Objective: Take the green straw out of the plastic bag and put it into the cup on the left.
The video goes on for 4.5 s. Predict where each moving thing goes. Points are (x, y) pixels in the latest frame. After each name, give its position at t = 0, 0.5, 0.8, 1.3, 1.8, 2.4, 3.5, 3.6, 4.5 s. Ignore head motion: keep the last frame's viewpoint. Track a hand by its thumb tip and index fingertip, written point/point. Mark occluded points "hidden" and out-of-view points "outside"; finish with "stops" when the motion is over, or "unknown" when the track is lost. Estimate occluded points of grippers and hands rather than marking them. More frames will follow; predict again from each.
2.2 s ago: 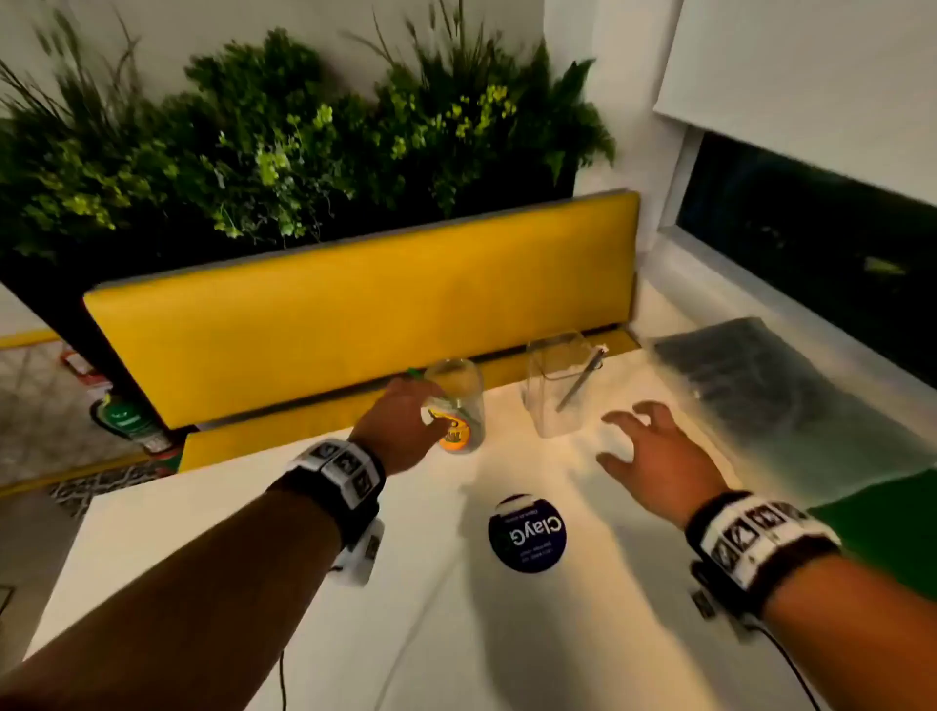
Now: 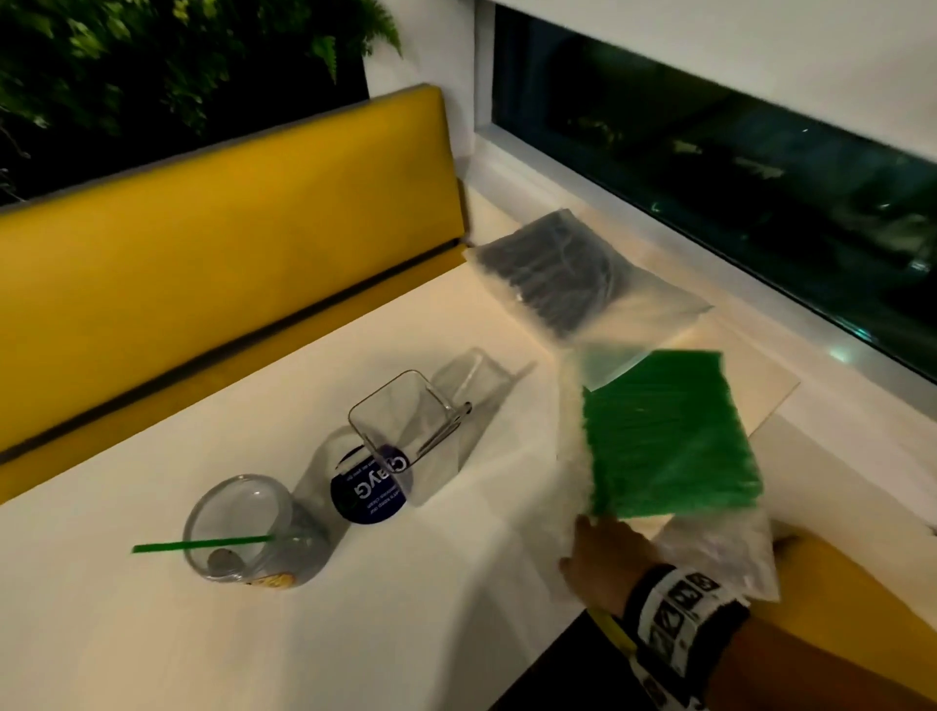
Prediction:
clear plastic bag of green straws: hidden hidden hidden (385, 555) (392, 569) (421, 536) (428, 555) (422, 558) (430, 619)

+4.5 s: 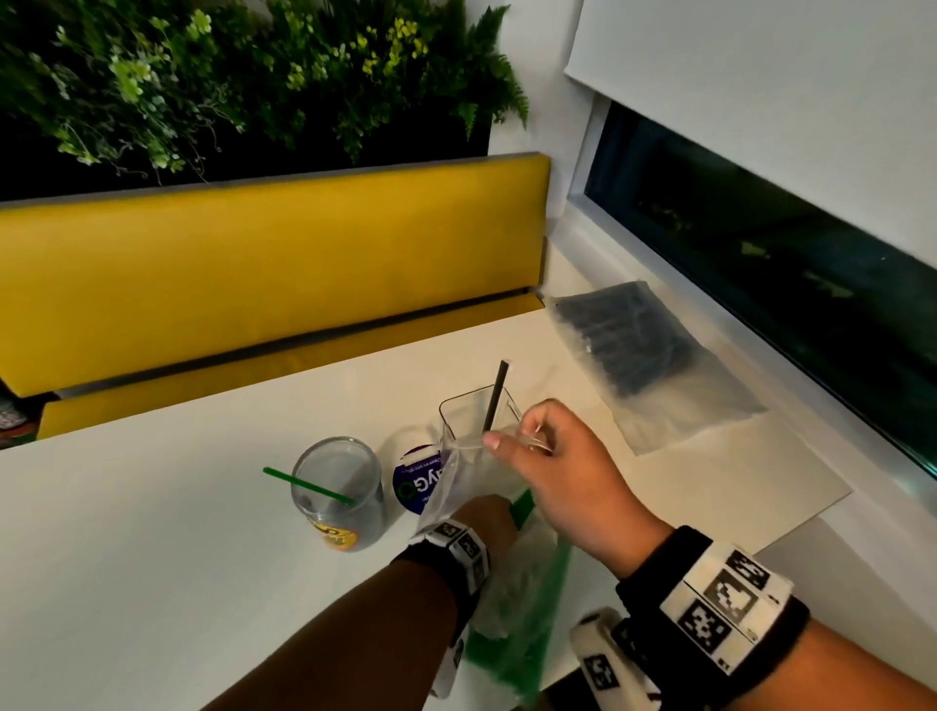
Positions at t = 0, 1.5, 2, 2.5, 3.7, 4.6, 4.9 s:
clear plastic bag of green straws: (512, 579) (479, 577) (477, 589) (433, 577) (476, 590) (450, 599) (430, 608)
bunch of green straws: hidden hidden (550, 493) (270, 423) (318, 462) stops
bunch of green straws: hidden hidden hidden hidden hidden (478, 539) (452, 546)
left hand: (505, 518)/(504, 509) (505, 519)/(508, 513) (556, 524)/(559, 512) (294, 368)/(286, 365) (488, 547)/(476, 541) (478, 568)/(476, 579) (457, 586)/(466, 577)
right hand: (486, 435)/(514, 444) (516, 485)/(507, 495) (520, 510)/(519, 497) (473, 463)/(496, 480) (496, 541)/(468, 490) (480, 475)/(481, 489) (437, 527)/(440, 493)

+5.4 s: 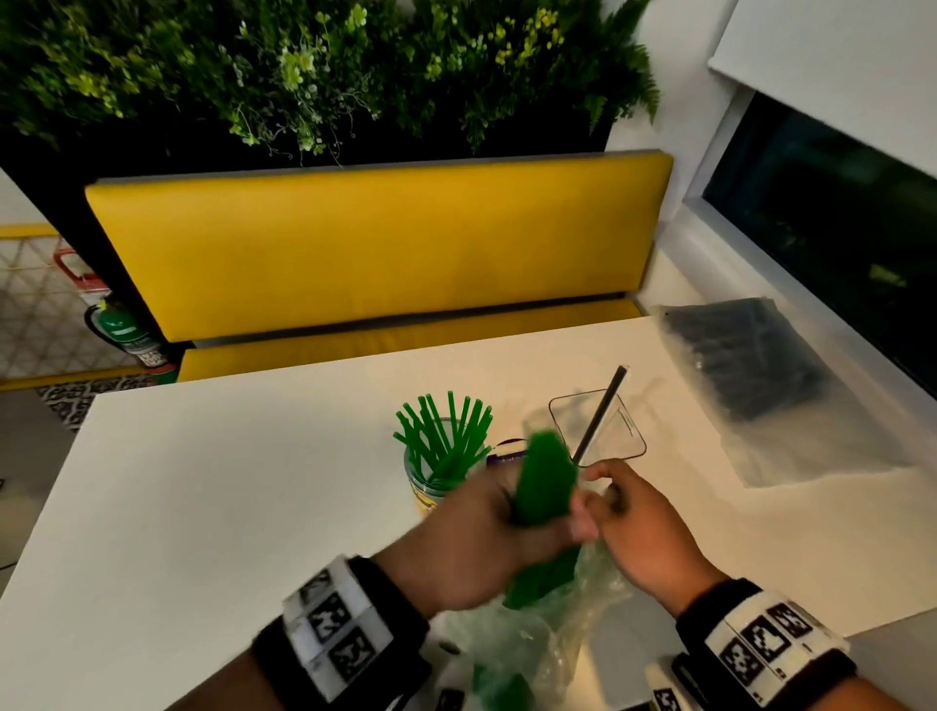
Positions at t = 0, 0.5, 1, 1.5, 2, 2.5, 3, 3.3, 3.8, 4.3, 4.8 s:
clear plastic bag of green straws: (530, 623) (479, 614) (468, 597) (468, 596) (466, 596) (477, 596) (521, 601) (522, 600) (519, 605) (494, 589) (494, 592)
bunch of green straws: (543, 513) (391, 384) (439, 438) (458, 445) (456, 453) hidden hidden hidden hidden hidden hidden
bunch of green straws: hidden hidden hidden hidden hidden hidden hidden hidden (553, 537) (530, 531) (537, 523)
left hand: (591, 528)/(579, 528) (414, 360)/(408, 358) (453, 442)/(411, 368) (474, 438)/(462, 404) (477, 416)/(473, 411) (470, 414)/(456, 373) (517, 551)/(524, 536) (534, 565)/(516, 540) (528, 557)/(527, 562) (516, 563)/(515, 571) (538, 545)/(540, 555)
right hand: (585, 492)/(580, 481) (500, 496)/(473, 470) (469, 480)/(467, 476) (472, 473)/(466, 473) (464, 480)/(463, 475) (472, 509)/(492, 448) (523, 500)/(500, 476) (539, 533)/(514, 502) (536, 537)/(542, 512) (530, 495)/(519, 493) (548, 474)/(531, 475)

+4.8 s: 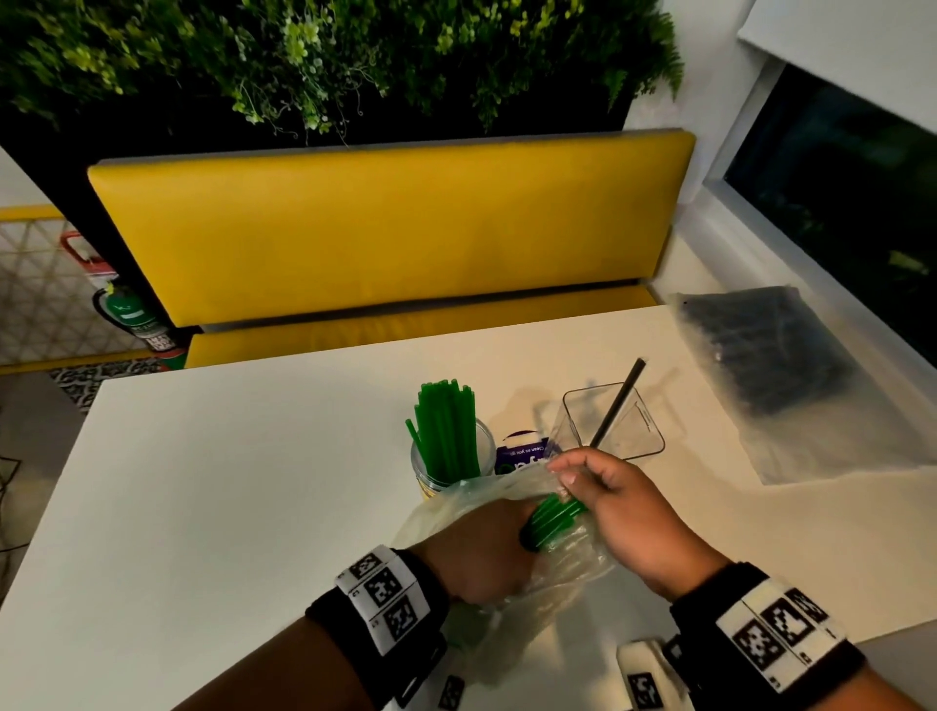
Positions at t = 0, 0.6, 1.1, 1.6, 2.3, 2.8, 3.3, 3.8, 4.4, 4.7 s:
clear plastic bag of green straws: (505, 594) (507, 596) (466, 583) (467, 584) (502, 601) (507, 603) (513, 602) (481, 603) (474, 601) (471, 598)
bunch of green straws: (550, 523) (431, 383) (437, 420) hidden hidden hidden hidden hidden hidden hidden
bunch of green straws: hidden hidden hidden hidden hidden (530, 544) (541, 529) (387, 379) (386, 371) (435, 419)
left hand: (551, 546)/(554, 558) (474, 354)/(478, 352) (459, 430)/(433, 383) (470, 405)/(466, 363) (521, 558)/(516, 550) (539, 562)/(549, 541) (549, 554)/(550, 544) (400, 335)/(395, 326) (399, 328)/(386, 324) (458, 408)/(412, 352)
right hand: (563, 472)/(544, 474) (539, 476)/(535, 472) (481, 469)/(470, 450) (479, 480)/(484, 435) (511, 530)/(494, 481) (531, 505)/(532, 493) (566, 490)/(539, 486) (504, 488)/(506, 475) (474, 471)/(470, 457) (473, 474)/(470, 460)

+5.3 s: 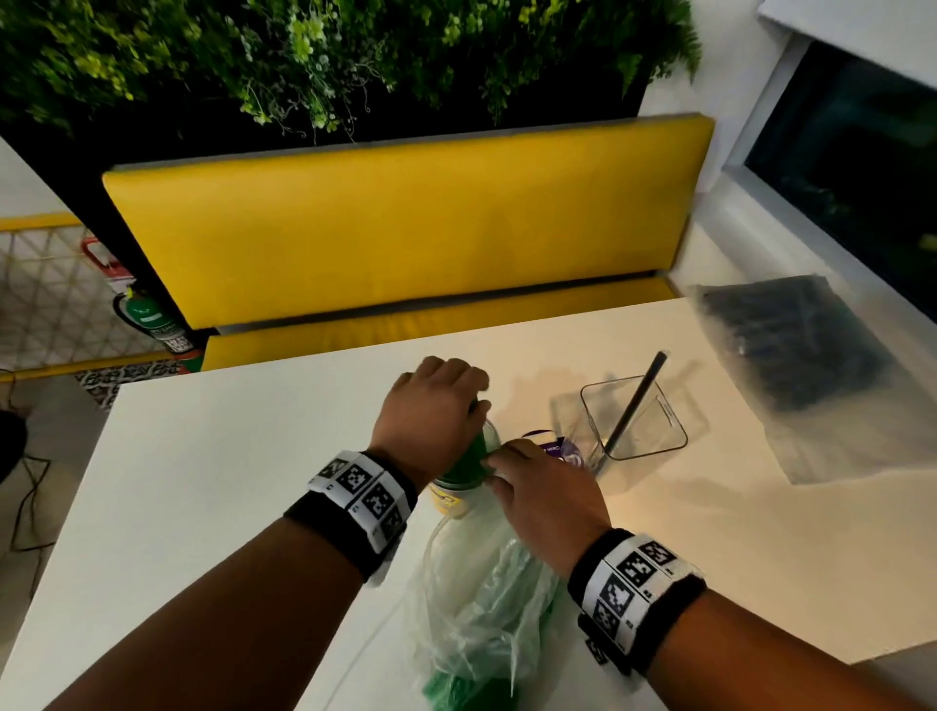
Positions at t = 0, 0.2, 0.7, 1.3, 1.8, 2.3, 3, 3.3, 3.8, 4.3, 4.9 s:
clear plastic bag of green straws: (483, 608) (490, 604) (507, 603) (531, 615) (515, 606) (511, 621) (479, 612) (476, 609) (476, 614) (512, 608) (517, 611)
bunch of green straws: hidden hidden hidden (543, 554) (555, 540) (438, 463) (434, 402) (452, 416) hidden hidden hidden
left hand: (487, 411)/(481, 397) (509, 405)/(486, 374) (530, 562)/(540, 577) (546, 561)/(539, 573) (558, 558)/(577, 522) (461, 416)/(463, 398) (454, 366)/(446, 352) (491, 434)/(447, 369) (508, 420)/(504, 363) (508, 548)/(525, 547) (547, 583)/(558, 565)
right hand: (486, 475)/(483, 461) (484, 492)/(494, 433) (517, 517)/(483, 483) (560, 533)/(526, 507) (578, 515)/(547, 502) (573, 522)/(522, 457) (526, 506)/(482, 446) (518, 510)/(482, 441) (515, 508)/(483, 445) (531, 491)/(521, 449) (546, 569)/(525, 562)

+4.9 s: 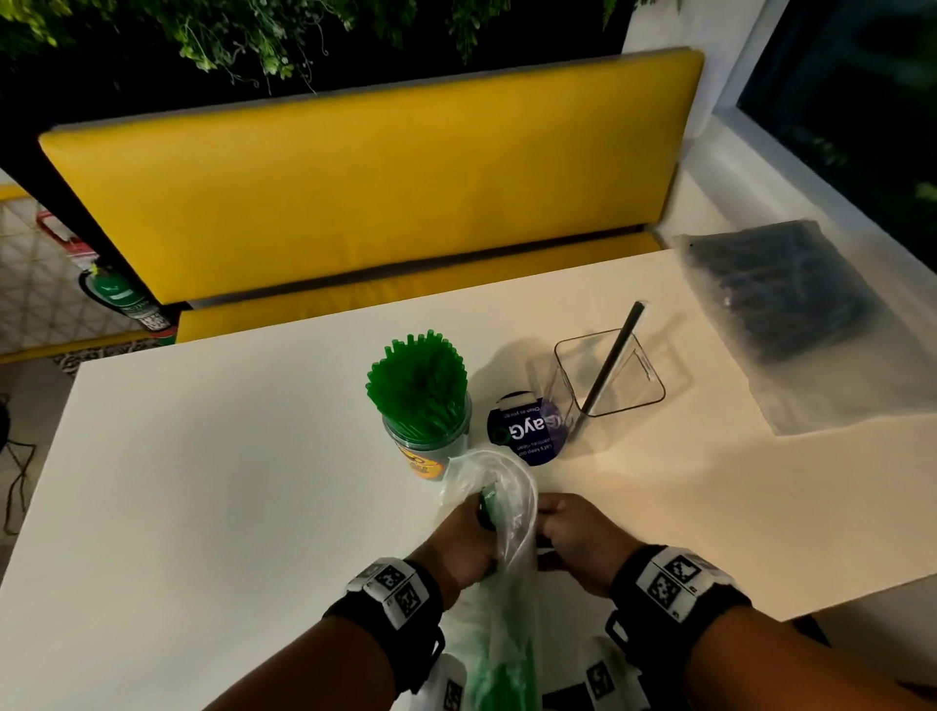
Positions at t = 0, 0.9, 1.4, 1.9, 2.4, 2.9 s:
clear plastic bag of green straws: (495, 572) (503, 548) (507, 577) (529, 559) (497, 565) (497, 565)
bunch of green straws: (498, 579) (496, 553) (489, 467) (320, 393) (345, 343) (355, 344)
left hand: (521, 544)/(532, 525) (525, 489)/(537, 483) (525, 473)/(518, 471) (323, 322)/(331, 323) (327, 270)/(335, 283) (348, 277)/(342, 289)
right hand: (522, 530)/(500, 523) (536, 485)/(540, 493) (542, 510)/(546, 490) (585, 471)/(606, 479) (455, 430)/(461, 426) (448, 412)/(465, 420)

